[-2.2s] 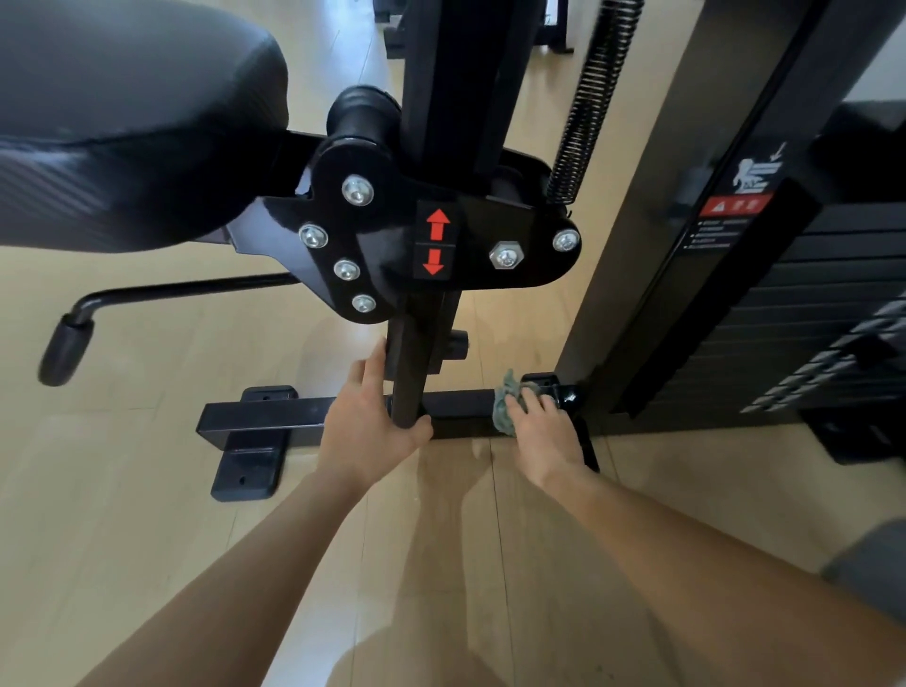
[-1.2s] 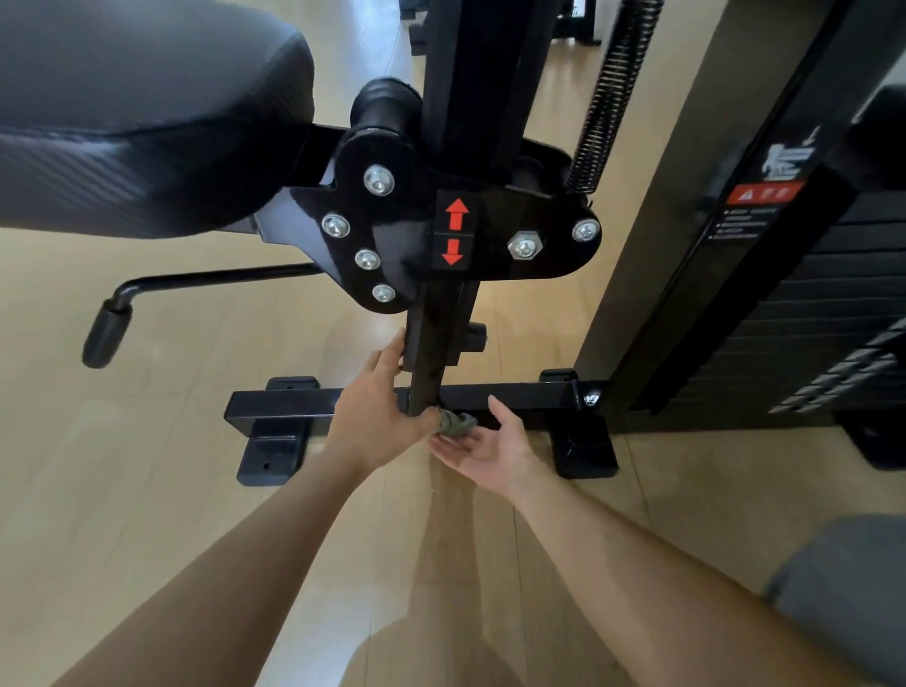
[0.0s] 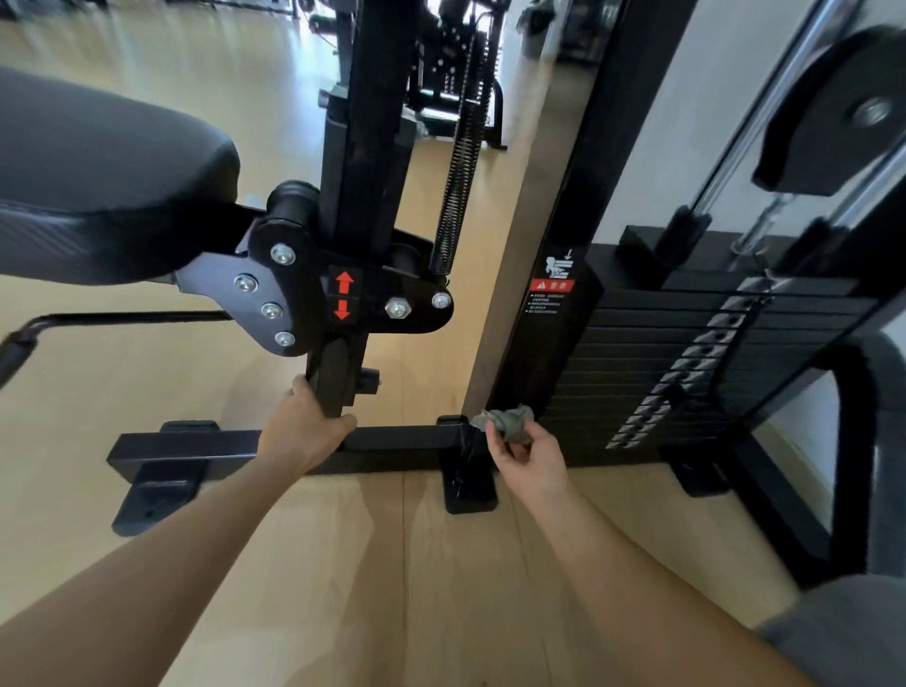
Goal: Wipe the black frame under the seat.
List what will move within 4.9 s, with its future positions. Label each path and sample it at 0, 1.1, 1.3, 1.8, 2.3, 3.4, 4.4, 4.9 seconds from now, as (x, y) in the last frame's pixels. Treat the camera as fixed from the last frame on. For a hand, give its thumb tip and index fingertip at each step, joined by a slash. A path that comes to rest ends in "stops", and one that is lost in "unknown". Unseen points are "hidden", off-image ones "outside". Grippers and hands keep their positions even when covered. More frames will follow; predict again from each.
green cleaning cloth: (505, 422) (562, 287) (586, 234) (620, 155) outside hidden hidden hidden
left hand: (350, 420)/(316, 395) (540, 301)/(541, 292) (552, 247)/(553, 228) (566, 168)/(574, 145) outside unknown
right hand: (516, 417)/(509, 417) (593, 291)/(590, 276) (616, 249)/(627, 209) (627, 190)/(659, 136) outside unknown

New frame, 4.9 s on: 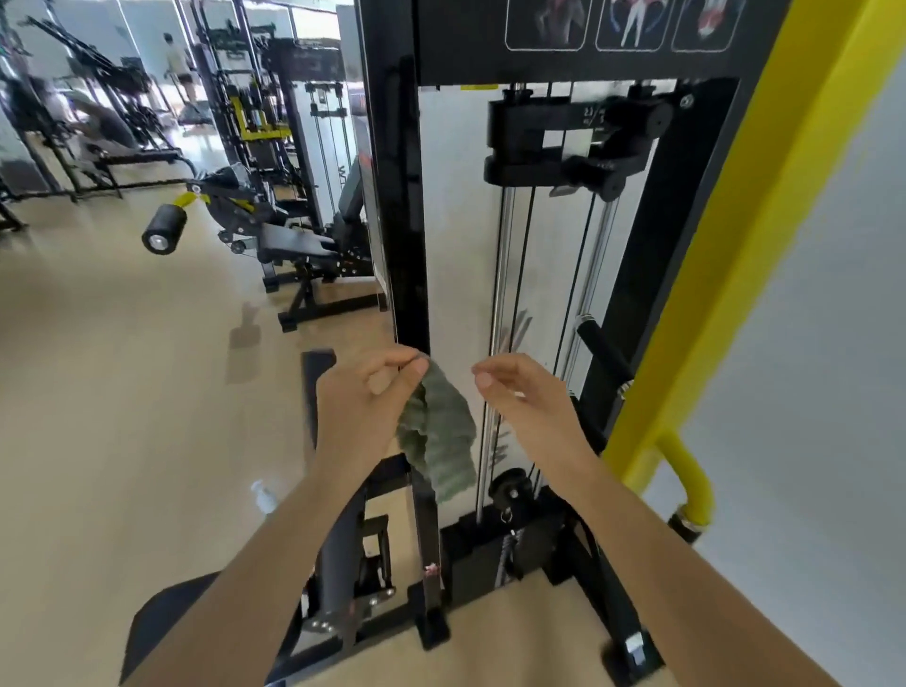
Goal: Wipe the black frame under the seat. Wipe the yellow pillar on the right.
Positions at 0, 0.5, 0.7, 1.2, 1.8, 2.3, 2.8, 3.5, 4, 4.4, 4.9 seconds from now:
green cleaning cloth: (436, 428) (509, 530) (581, 512) (687, 421) (666, 449) (713, 512) (687, 518) (621, 466) (622, 459) (625, 465) (610, 512)
left hand: (415, 362)/(421, 353) (543, 435)/(534, 453) (586, 443)/(584, 452) (632, 370)/(635, 367) (648, 443)/(646, 442) (701, 525)/(700, 515) (710, 538)/(669, 492) (631, 476)/(613, 463) (638, 469)/(610, 454) (647, 469)/(615, 463) (620, 514)/(607, 497)
right hand: (476, 380)/(475, 371) (554, 527)/(545, 513) (644, 512)/(635, 506) (725, 403)/(723, 374) (686, 443)/(666, 433) (726, 519)/(721, 500) (694, 544)/(683, 488) (673, 483)/(671, 441) (673, 477)/(672, 440) (676, 476)/(675, 439) (680, 476)/(681, 438)

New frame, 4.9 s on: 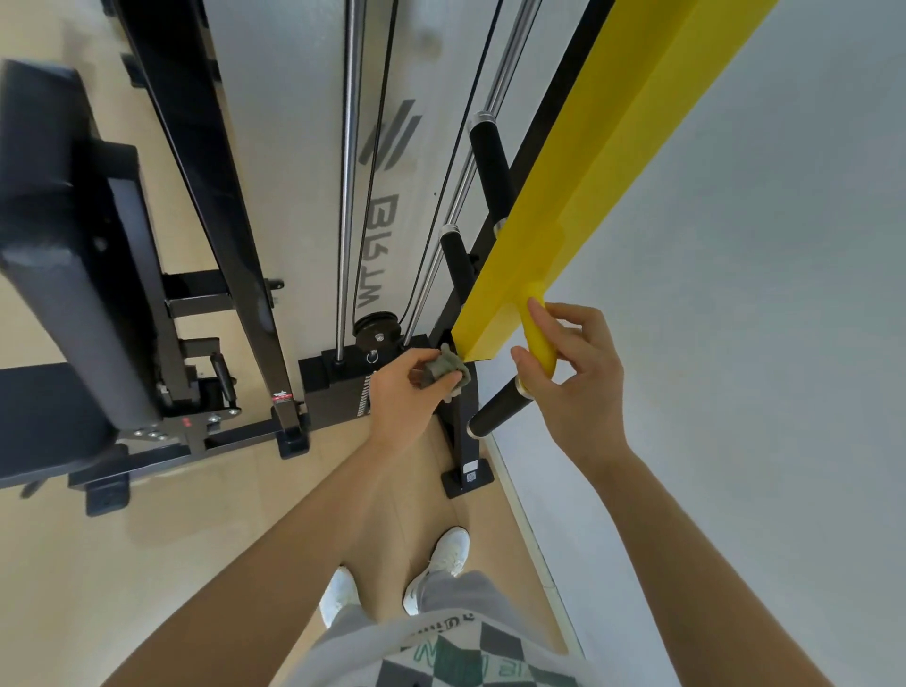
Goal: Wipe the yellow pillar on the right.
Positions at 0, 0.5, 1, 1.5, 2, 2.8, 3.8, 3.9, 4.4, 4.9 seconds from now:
green cleaning cloth: (444, 371) (507, 389) (580, 334) (535, 305) (484, 331) (489, 327) (500, 323) (515, 282) (507, 236) (533, 256)
left hand: (455, 375)/(446, 356) (500, 386)/(500, 365) (537, 350)/(524, 321) (542, 357)/(524, 327) (534, 351)/(513, 322) (531, 353)/(508, 322) (521, 348)/(504, 318) (519, 346)/(510, 317) (576, 239)/(519, 187) (572, 237)/(524, 184)
right hand: (517, 347)/(531, 303) (510, 409)/(520, 348) (604, 333)/(605, 329) (549, 286)/(550, 276) (484, 347)/(484, 304) (482, 340)/(482, 301) (494, 336)/(488, 304) (511, 298)/(504, 260) (500, 260)/(501, 225) (553, 243)/(511, 244)

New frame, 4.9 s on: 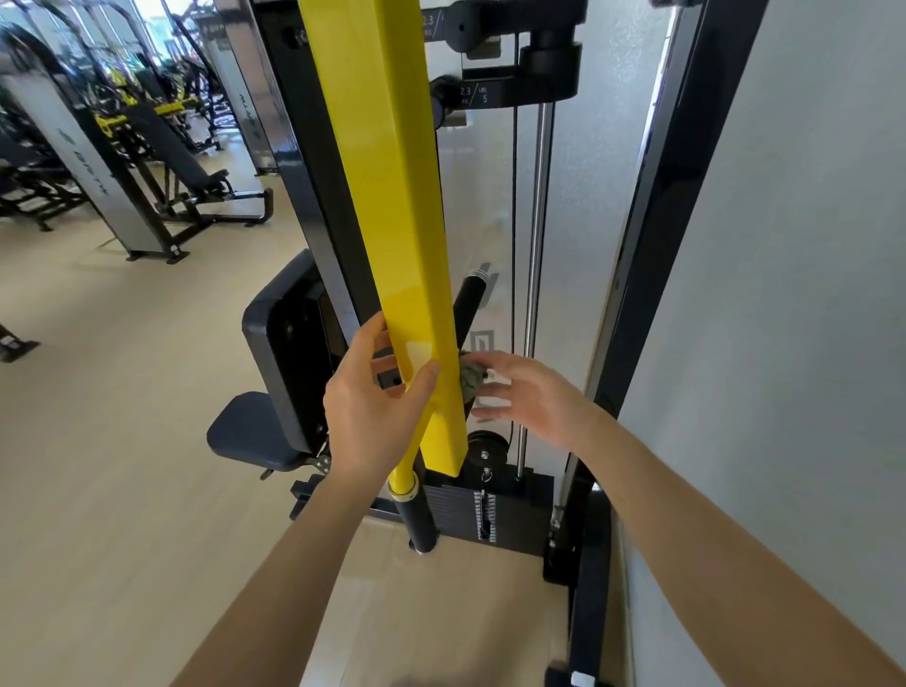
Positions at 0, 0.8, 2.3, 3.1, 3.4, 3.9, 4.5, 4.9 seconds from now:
green cleaning cloth: (471, 378) (471, 401) (465, 332) (460, 198) (459, 219) (457, 159) outside (463, 75)
left hand: (432, 355)/(385, 309) (431, 357)/(383, 318) (443, 337)/(386, 292) (436, 232)/(370, 203) (443, 239)/(373, 199) (426, 62)/outside (425, 85)/outside (346, 2)/outside
right hand: (485, 370)/(458, 365) (504, 356)/(458, 389) (503, 254)/(456, 301) (527, 118)/(449, 167) (517, 106)/(442, 178) outside/(429, 106) outside (489, 1)/(451, 1)

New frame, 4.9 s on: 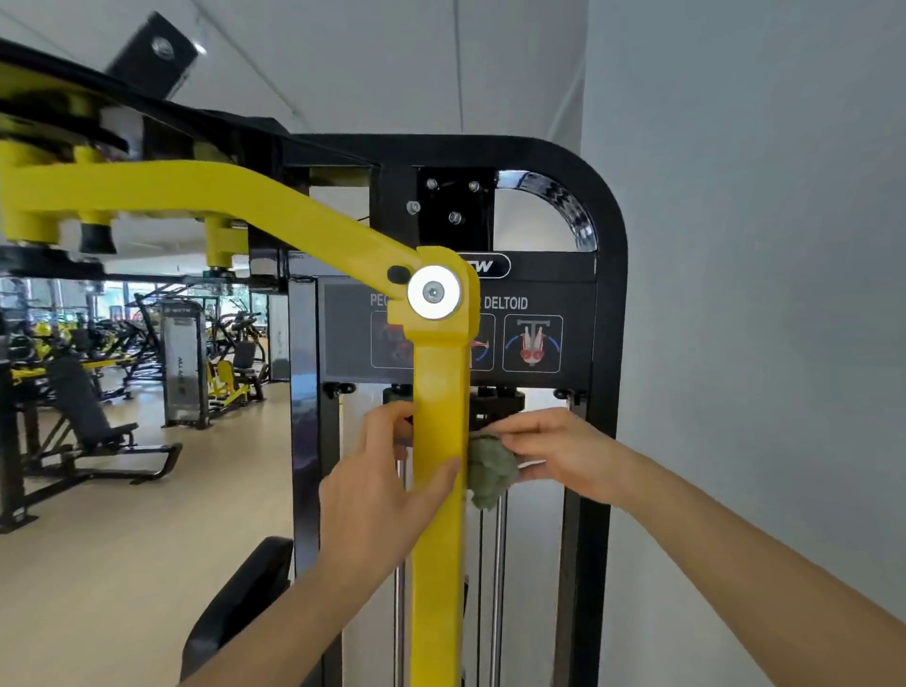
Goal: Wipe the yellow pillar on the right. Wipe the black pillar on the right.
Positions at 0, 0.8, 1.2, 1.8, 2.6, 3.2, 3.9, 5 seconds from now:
green cleaning cloth: (490, 469) (502, 328) (532, 340) (517, 317) (518, 167) (461, 161) (495, 170) (605, 247)
left hand: (458, 461)/(417, 410) (458, 308)/(412, 251) (484, 287)/(456, 243) (522, 206)/(525, 222) (478, 113)/(478, 114) (417, 123)/(424, 117) (485, 161)/(491, 137) (611, 233)/(631, 216)
right hand: (504, 438)/(482, 432) (513, 318)/(499, 302) (553, 269)/(537, 249) (543, 267)/(543, 268) (557, 147)/(552, 120) (488, 150)/(487, 125) (519, 162)/(513, 136) (609, 273)/(622, 238)

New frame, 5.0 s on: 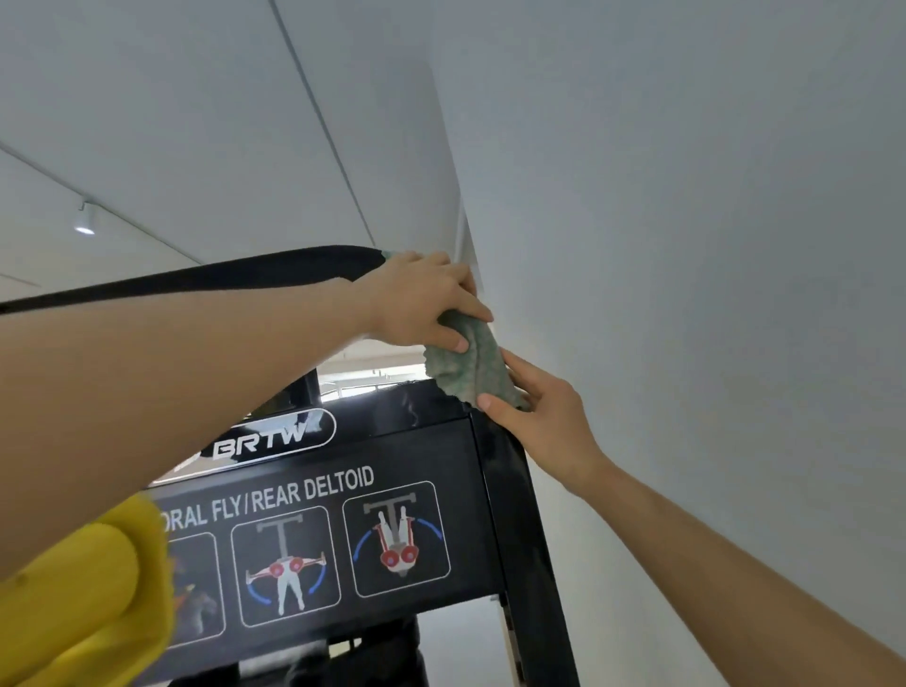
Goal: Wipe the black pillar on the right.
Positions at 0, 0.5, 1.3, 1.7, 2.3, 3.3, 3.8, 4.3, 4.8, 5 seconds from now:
green cleaning cloth: (469, 363) (485, 425) (449, 404) (403, 425) (298, 449) (462, 419) (495, 424) (509, 440) (524, 526) (535, 578)
left hand: (469, 342)/(493, 313) (498, 411)/(524, 382) (417, 413)/(419, 379) (363, 425)/(354, 397) (264, 446)/(240, 421) (430, 403)/(431, 375) (487, 410)/(505, 355) (493, 409)/(498, 364) (522, 526)/(498, 474) (528, 583)/(508, 531)
right hand: (483, 399)/(488, 345) (518, 450)/(515, 418) (454, 403)/(440, 358) (399, 419)/(388, 379) (283, 437)/(279, 392) (495, 407)/(495, 401) (499, 428)/(498, 358) (504, 438)/(495, 410) (551, 529)/(521, 480) (545, 536)/(520, 505)

